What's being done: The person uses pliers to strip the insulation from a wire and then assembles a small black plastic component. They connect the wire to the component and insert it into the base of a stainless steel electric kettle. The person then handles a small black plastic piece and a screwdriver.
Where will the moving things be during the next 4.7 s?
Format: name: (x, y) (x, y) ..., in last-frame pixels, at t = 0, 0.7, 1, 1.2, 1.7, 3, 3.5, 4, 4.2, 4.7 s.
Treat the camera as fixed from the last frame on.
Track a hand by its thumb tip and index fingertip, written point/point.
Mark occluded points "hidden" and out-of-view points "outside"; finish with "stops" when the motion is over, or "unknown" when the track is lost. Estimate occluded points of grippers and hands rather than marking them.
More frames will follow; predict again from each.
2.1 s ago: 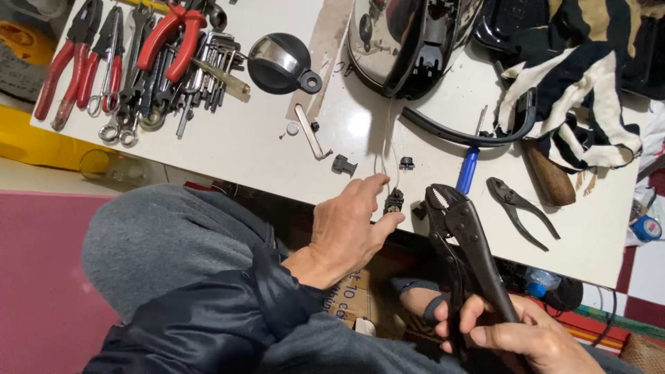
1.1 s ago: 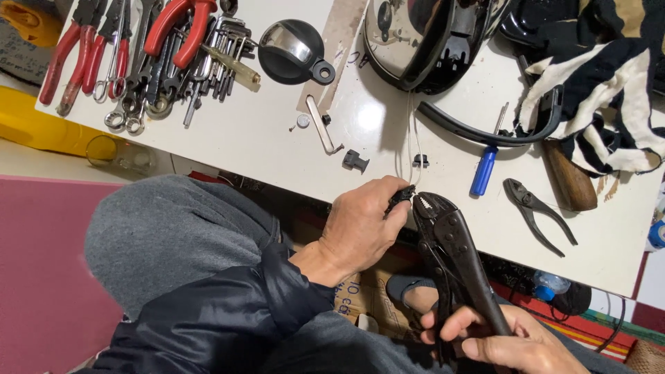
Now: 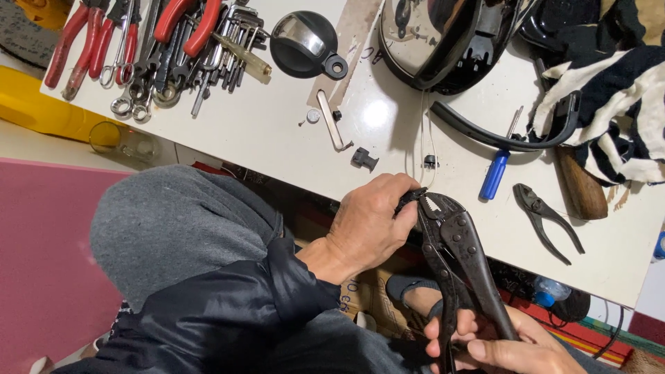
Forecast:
large black locking pliers: (461, 260) (463, 259) (464, 259) (464, 259) (463, 261) (462, 251) (469, 237) (450, 208) (451, 207) (449, 203)
small black kettle switch with white wires: (410, 197) (410, 198) (411, 197) (411, 198) (412, 197) (410, 176) (433, 175) (409, 155) (412, 152) (411, 147)
left hand: (411, 203)/(415, 190) (412, 203)/(416, 190) (414, 204)/(420, 187) (414, 204)/(418, 188) (415, 203)/(421, 186) (435, 173)/(434, 179) (448, 173)/(483, 194) (441, 154)/(463, 166) (442, 153)/(464, 165) (441, 150)/(461, 159)
right hand: (468, 349)/(461, 334) (474, 349)/(465, 336) (471, 341)/(438, 324) (470, 346)/(429, 319) (469, 349)/(434, 314) (474, 343)/(423, 294) (470, 323)/(432, 278) (519, 297)/(461, 303) (506, 302)/(473, 314) (485, 297)/(488, 324)

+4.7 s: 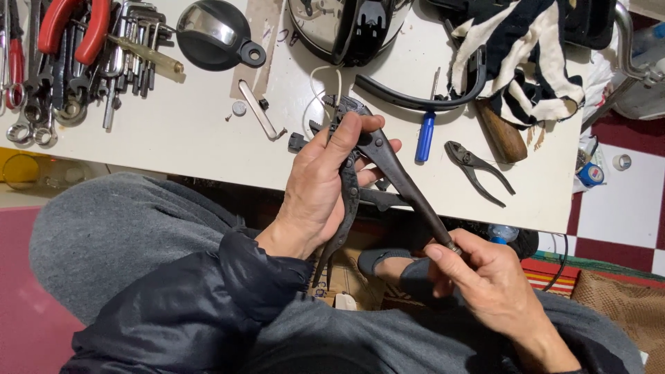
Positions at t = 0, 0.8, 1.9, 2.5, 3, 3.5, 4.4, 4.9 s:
large black locking pliers: (378, 169) (397, 182) (468, 154) (462, 151) (417, 194) (388, 197) (385, 199) (383, 198)
small black kettle switch with white wires: (326, 121) (344, 120) (358, 158) (359, 161) (334, 134) (318, 133) (330, 135) (332, 137)
left hand: (352, 118)/(378, 124) (353, 110)/(387, 126) (379, 149)/(392, 170) (382, 148)/(392, 184) (346, 133)/(358, 118) (295, 108)/(348, 117) (325, 125)/(346, 122) (326, 124)/(348, 124)
right hand: (430, 251)/(436, 275) (406, 277)/(381, 276) (451, 255)/(438, 251) (421, 250)/(406, 237) (420, 283)/(408, 269) (397, 295)/(392, 284) (397, 296)/(383, 286) (398, 294)/(385, 286)

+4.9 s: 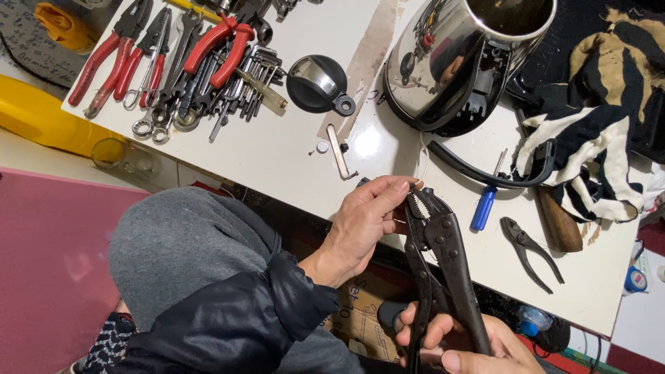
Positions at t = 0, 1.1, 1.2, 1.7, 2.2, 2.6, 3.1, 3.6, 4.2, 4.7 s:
large black locking pliers: (443, 260) (442, 258) (442, 258) (443, 256) (444, 257) (446, 261) (447, 259) (455, 263) (454, 269) (453, 269)
small black kettle switch with white wires: (406, 194) (405, 195) (404, 195) (405, 194) (405, 195) (408, 197) (409, 198) (409, 203) (402, 214) (402, 214)
left hand: (405, 183)/(422, 186) (404, 183)/(418, 186) (404, 182)/(418, 184) (404, 181)/(419, 185) (404, 183)/(420, 186) (408, 185)/(423, 185) (409, 184)/(422, 183) (412, 188)/(422, 190) (414, 194)/(420, 199) (412, 196)/(419, 197)
right hand: (446, 357)/(430, 345) (445, 329)/(418, 296) (449, 329)/(423, 283) (451, 326)/(425, 280) (456, 338)/(424, 300) (449, 341)/(420, 309) (448, 338)/(431, 311) (458, 345)/(442, 317) (451, 337)/(442, 322) (458, 349)/(440, 323)

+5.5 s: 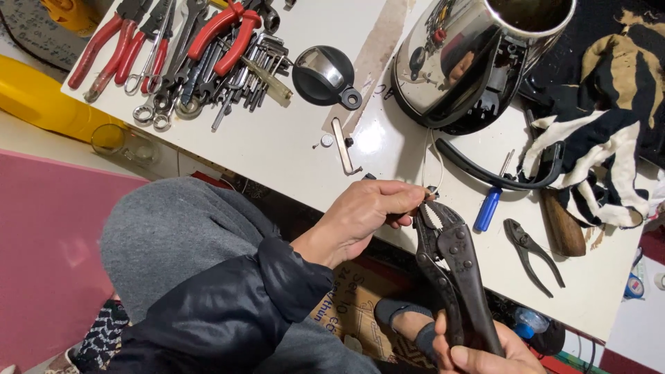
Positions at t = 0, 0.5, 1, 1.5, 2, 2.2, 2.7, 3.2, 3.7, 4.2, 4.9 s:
right hand: (456, 349)/(437, 325) (457, 346)/(443, 321) (452, 344)/(441, 323) (460, 339)/(452, 328) (455, 351)/(438, 330) (461, 341)/(453, 322) (454, 342)/(442, 327) (454, 347)/(442, 324) (458, 331)/(451, 316) (455, 335)/(444, 298) (450, 340)/(436, 316)

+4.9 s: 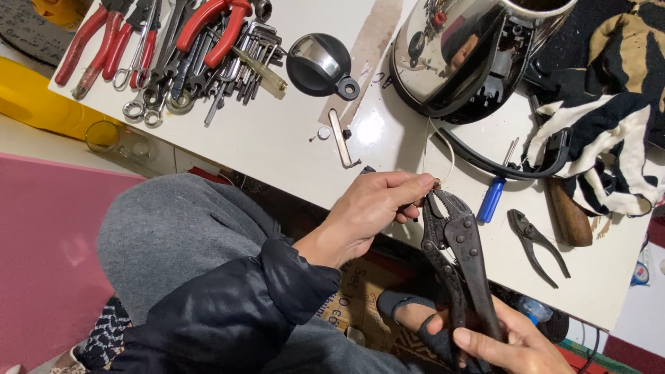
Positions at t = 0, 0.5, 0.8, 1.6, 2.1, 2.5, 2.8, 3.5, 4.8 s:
large black locking pliers: (459, 260) (454, 261) (455, 260) (451, 255) (452, 255) (456, 249) (455, 246) (448, 245) (481, 257)
small black kettle switch with white wires: (418, 202) (423, 201) (421, 198) (419, 196) (421, 195) (425, 185) (431, 182) (428, 181) (399, 224)
left hand: (430, 178)/(438, 189) (436, 184)/(441, 193) (430, 179)/(434, 190) (426, 176)/(429, 186) (429, 179)/(434, 183) (433, 211)/(414, 207) (454, 347)/(444, 332) (459, 333)/(459, 320) (484, 321)/(457, 339)
right hand: (455, 333)/(440, 309) (443, 336)/(429, 296) (450, 330)/(449, 323) (446, 327)/(448, 322) (447, 328)/(448, 319) (442, 317)/(452, 316) (431, 310)/(444, 310) (428, 303)/(438, 300) (462, 299)/(457, 292)

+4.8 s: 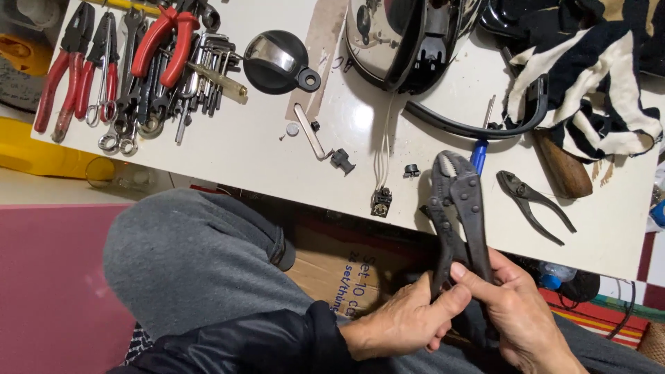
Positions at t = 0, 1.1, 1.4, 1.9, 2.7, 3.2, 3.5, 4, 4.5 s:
large black locking pliers: (462, 220) (514, 190) (513, 184) (497, 176) (481, 179) (471, 171) (461, 162) stops
small black kettle switch with white wires: (381, 203) (377, 194) (379, 188) (382, 194) (391, 193) stops
left hand: (469, 284)/(451, 307) (386, 200)/(372, 185) (383, 195)/(375, 178) (376, 182)/(402, 179) (386, 185)/(396, 179) (390, 185)/(393, 179) (396, 184)/(398, 185) (390, 180)/(397, 173) (394, 182)/(401, 175)
right hand: (455, 266)/(450, 261) (524, 243)/(534, 193) (526, 229)/(541, 178) (510, 224)/(532, 173) (479, 231)/(510, 177) (467, 219)/(501, 175) (438, 211)/(441, 189) (399, 187)/(392, 183) (405, 185)/(398, 184)

